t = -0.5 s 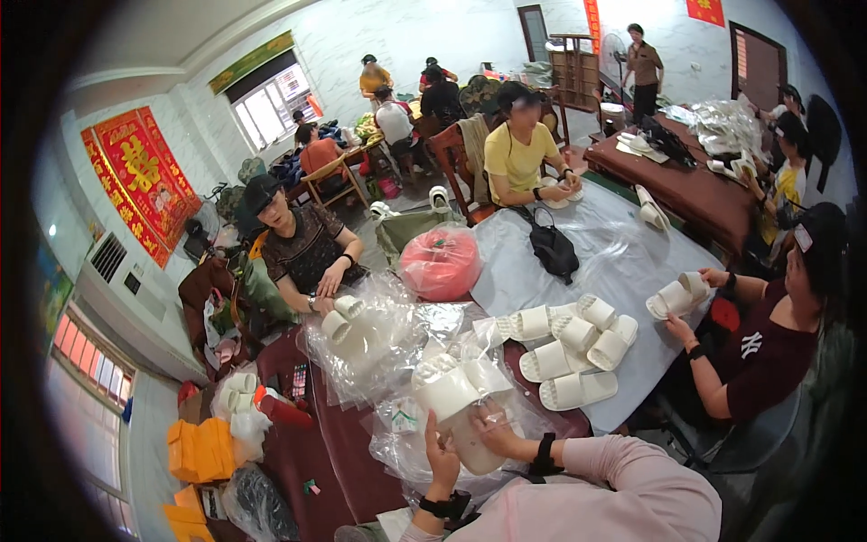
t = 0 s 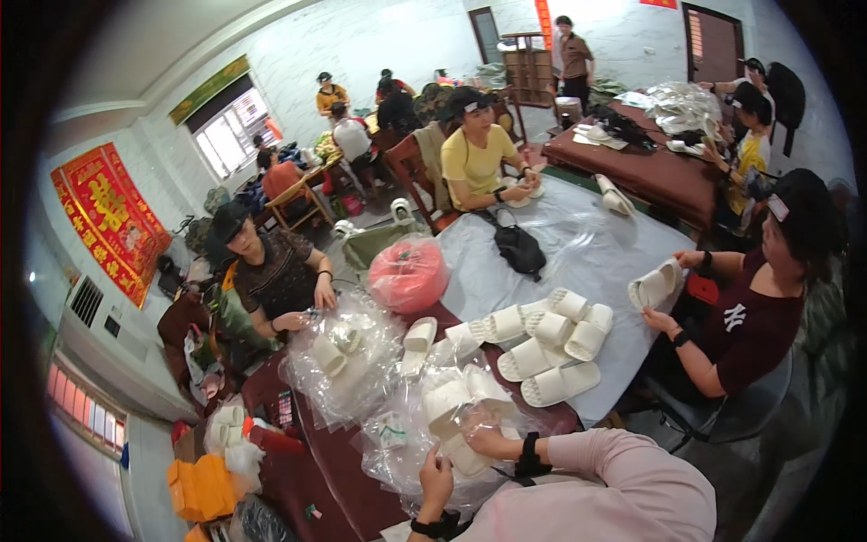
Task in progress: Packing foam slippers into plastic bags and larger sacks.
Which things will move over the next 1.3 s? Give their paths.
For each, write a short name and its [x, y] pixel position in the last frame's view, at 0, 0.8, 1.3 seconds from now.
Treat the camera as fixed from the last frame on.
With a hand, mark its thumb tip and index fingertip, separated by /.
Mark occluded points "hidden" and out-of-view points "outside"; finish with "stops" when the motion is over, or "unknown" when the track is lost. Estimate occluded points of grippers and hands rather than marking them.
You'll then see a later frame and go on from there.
pair of white foam slippers: [466, 416] [469, 445] [481, 424]
clear plastic bag: [455, 412] [441, 439] [450, 433]
left hand: [447, 462]/[438, 445] [414, 442]/[412, 435] [396, 428]/[395, 431]
right hand: [461, 434]/[459, 421] [491, 458]/[505, 442] [549, 435]/[538, 429]

